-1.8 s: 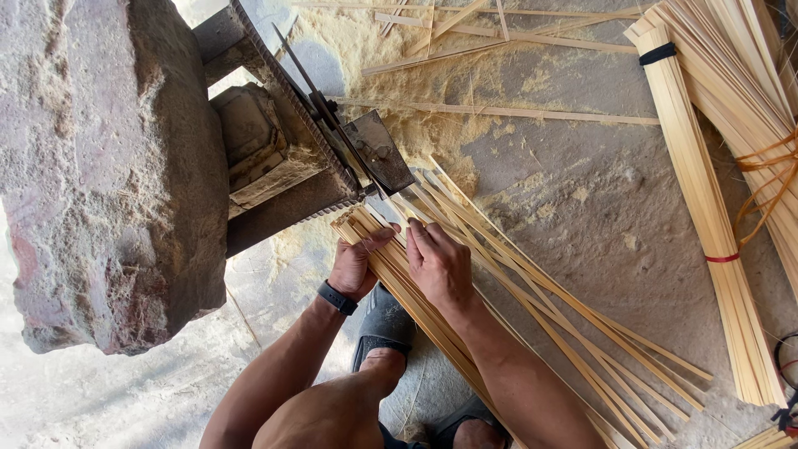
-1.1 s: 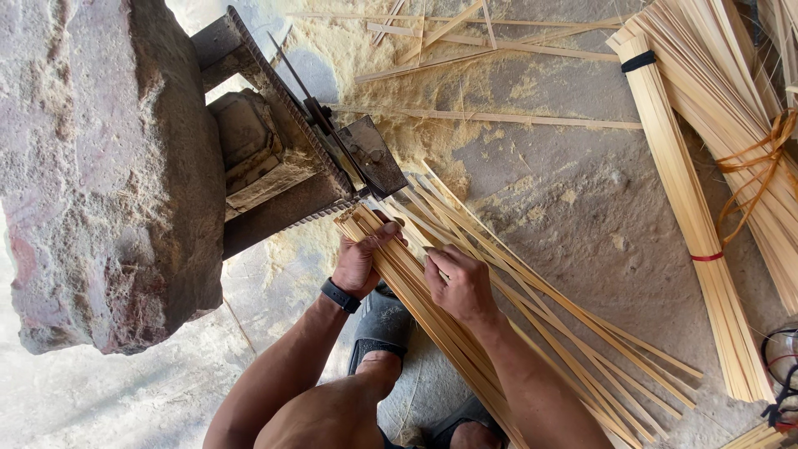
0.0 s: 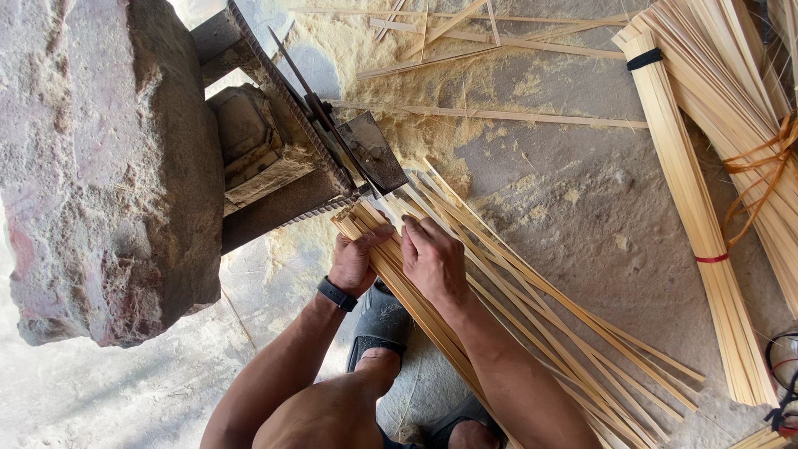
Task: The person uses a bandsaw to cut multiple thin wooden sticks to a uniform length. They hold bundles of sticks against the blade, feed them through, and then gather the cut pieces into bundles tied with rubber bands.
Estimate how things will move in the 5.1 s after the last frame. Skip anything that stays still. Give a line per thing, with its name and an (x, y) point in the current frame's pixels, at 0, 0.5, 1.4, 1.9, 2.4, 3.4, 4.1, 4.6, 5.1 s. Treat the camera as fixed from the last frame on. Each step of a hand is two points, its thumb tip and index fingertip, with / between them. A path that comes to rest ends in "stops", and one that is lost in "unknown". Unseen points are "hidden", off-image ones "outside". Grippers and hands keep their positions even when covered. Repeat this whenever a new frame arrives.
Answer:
right hand: (407, 231)/(409, 217) (437, 257)/(443, 241) (441, 258)/(445, 240) (404, 228)/(407, 219) (429, 258)/(439, 243) (408, 226)/(408, 219) (424, 243)/(426, 230) (417, 231)/(416, 227) (419, 278)/(426, 254)

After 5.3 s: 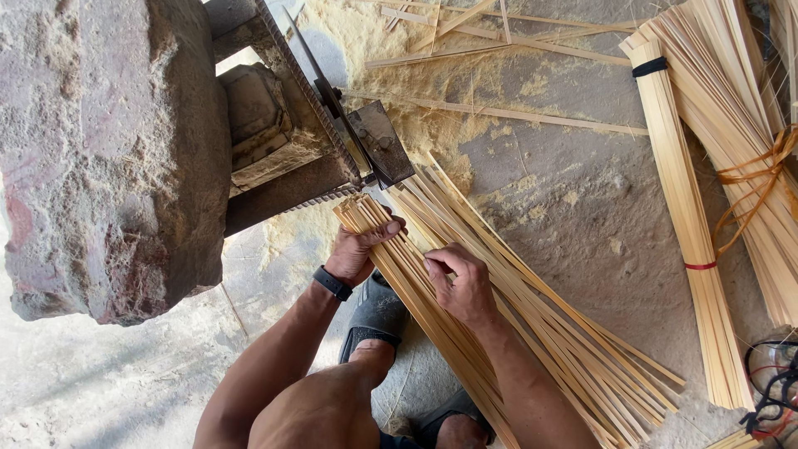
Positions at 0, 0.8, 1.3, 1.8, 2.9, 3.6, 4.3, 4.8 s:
right hand: (430, 260)/(431, 253) (416, 219)/(420, 223) (411, 232)/(415, 221) (417, 225)/(419, 223) (430, 240)/(434, 230) (440, 239)/(443, 218) (390, 208)/(393, 212) (438, 253)/(444, 231)

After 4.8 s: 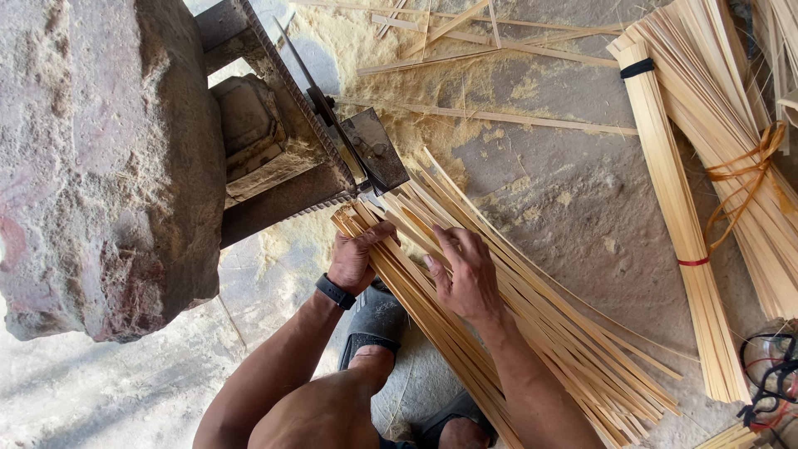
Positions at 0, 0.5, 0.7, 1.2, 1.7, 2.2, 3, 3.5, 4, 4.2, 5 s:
loose bundle of thin bamboo strips: (426, 312) (419, 310) (414, 311) (427, 312) (422, 311) (414, 312) (411, 313) (424, 316) (411, 314) (413, 314) (443, 337)
left hand: (384, 229)/(389, 224) (379, 233)/(382, 222) (375, 232)/(379, 220) (391, 227)/(384, 218) (378, 234)/(379, 223) (378, 226)/(381, 221) (371, 232)/(376, 214) (383, 225)/(379, 221) (371, 226)/(374, 211) (370, 226)/(370, 213) (365, 239)/(362, 231)
right hand: (435, 257)/(440, 234) (404, 226)/(403, 232) (385, 213)/(387, 230) (427, 262)/(435, 245) (418, 238)/(419, 229) (388, 217)/(392, 210) (380, 220)/(385, 226) (426, 264)/(433, 245) (379, 224)/(380, 205) (388, 237)/(385, 225) outside/(389, 431)

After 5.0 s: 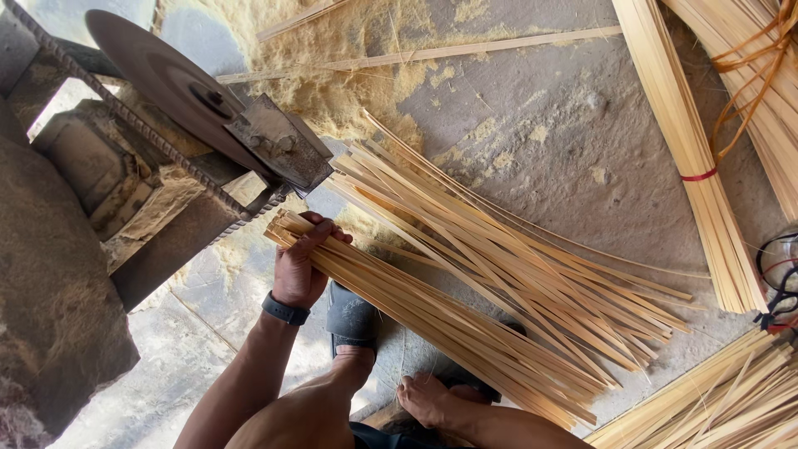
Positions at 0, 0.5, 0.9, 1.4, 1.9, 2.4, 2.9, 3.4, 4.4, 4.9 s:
loose bundle of thin bamboo strips: (426, 313) (423, 316) (426, 295) (416, 336) (399, 318) (382, 307) (388, 310) (377, 303) (379, 306) (386, 304)
single thin bamboo strip: hidden hidden hidden (440, 298) (423, 262) (379, 238) hidden hidden hidden hidden
left hand: (325, 229)/(320, 221) (321, 233)/(314, 224) (331, 217)/(330, 204) (321, 204)/(333, 209) (337, 196)/(338, 209) (335, 221)/(334, 211) (329, 229)/(332, 222) (324, 216)/(331, 203) (325, 217)/(321, 206) (321, 219)/(327, 202)
right hand: (420, 416)/(405, 389) (337, 411)/(337, 407) (400, 330)/(396, 326) (414, 265)/(414, 256) (391, 235)/(388, 215) (344, 216)/(346, 198) (385, 254)/(389, 251) (341, 205)/(345, 191) (336, 208)/(341, 199) (368, 219)/(369, 209)

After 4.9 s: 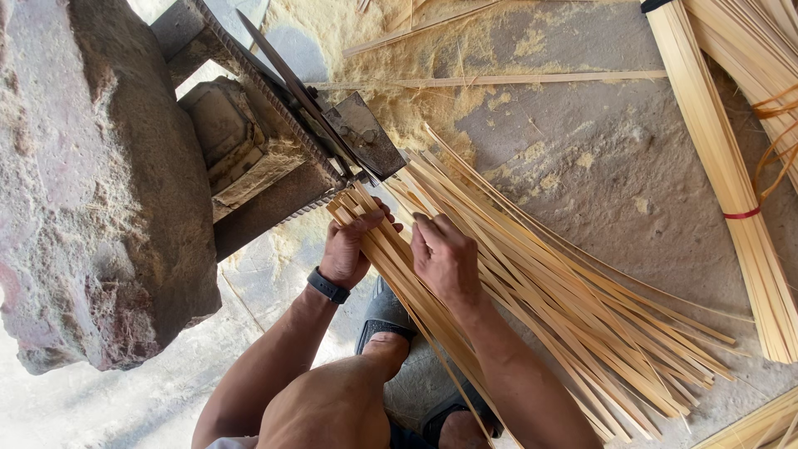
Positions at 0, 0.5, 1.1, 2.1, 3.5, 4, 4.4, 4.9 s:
left hand: (374, 218)/(380, 204) (379, 213)/(376, 205) (374, 211)/(381, 210) (382, 222)/(388, 199) (385, 222)/(384, 214) (381, 223)/(384, 211) (392, 218)/(393, 210) (388, 221)/(390, 207)
right hand: (415, 225)/(416, 216) (439, 238)/(440, 221) (395, 222)/(394, 208) (425, 258)/(424, 249) (435, 252)/(436, 231) (388, 200)/(393, 208) (431, 242)/(432, 224) (423, 238)/(427, 239)

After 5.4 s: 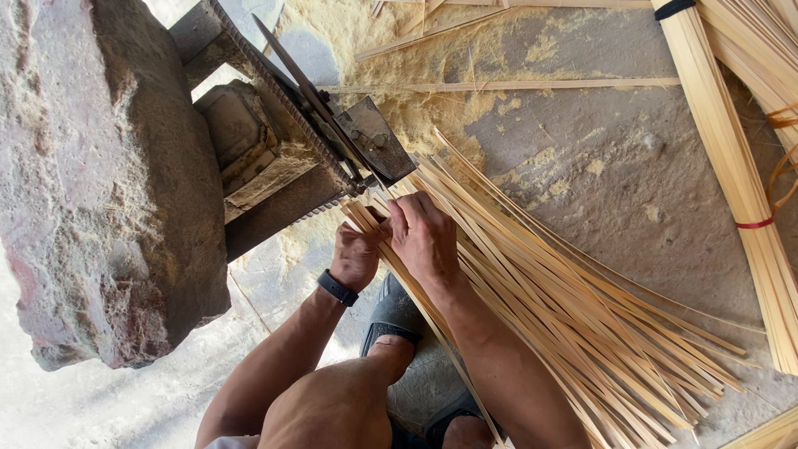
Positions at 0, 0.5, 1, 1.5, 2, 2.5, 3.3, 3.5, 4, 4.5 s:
loose bundle of thin bamboo strips: (433, 313) (444, 314) (434, 311) (445, 309) (452, 311) (437, 312) (447, 310) (438, 312) (451, 317) (441, 312)
left hand: (392, 225)/(391, 221) (393, 223)/(393, 212) (386, 215)/(386, 209) (395, 225)/(395, 201) (393, 222)/(392, 215) (390, 222)/(392, 210) (396, 220)/(398, 210) (391, 223)/(395, 206) (398, 225)/(404, 221) (391, 231)/(399, 218)
right hand: (394, 205)/(400, 210) (430, 241)/(431, 236) (393, 206)/(396, 211) (421, 227)/(422, 221) (446, 241)/(455, 221) (407, 223)/(413, 210) (430, 236)/(435, 222) (411, 219)/(414, 209) (436, 256)/(449, 232) (400, 210)/(401, 197)

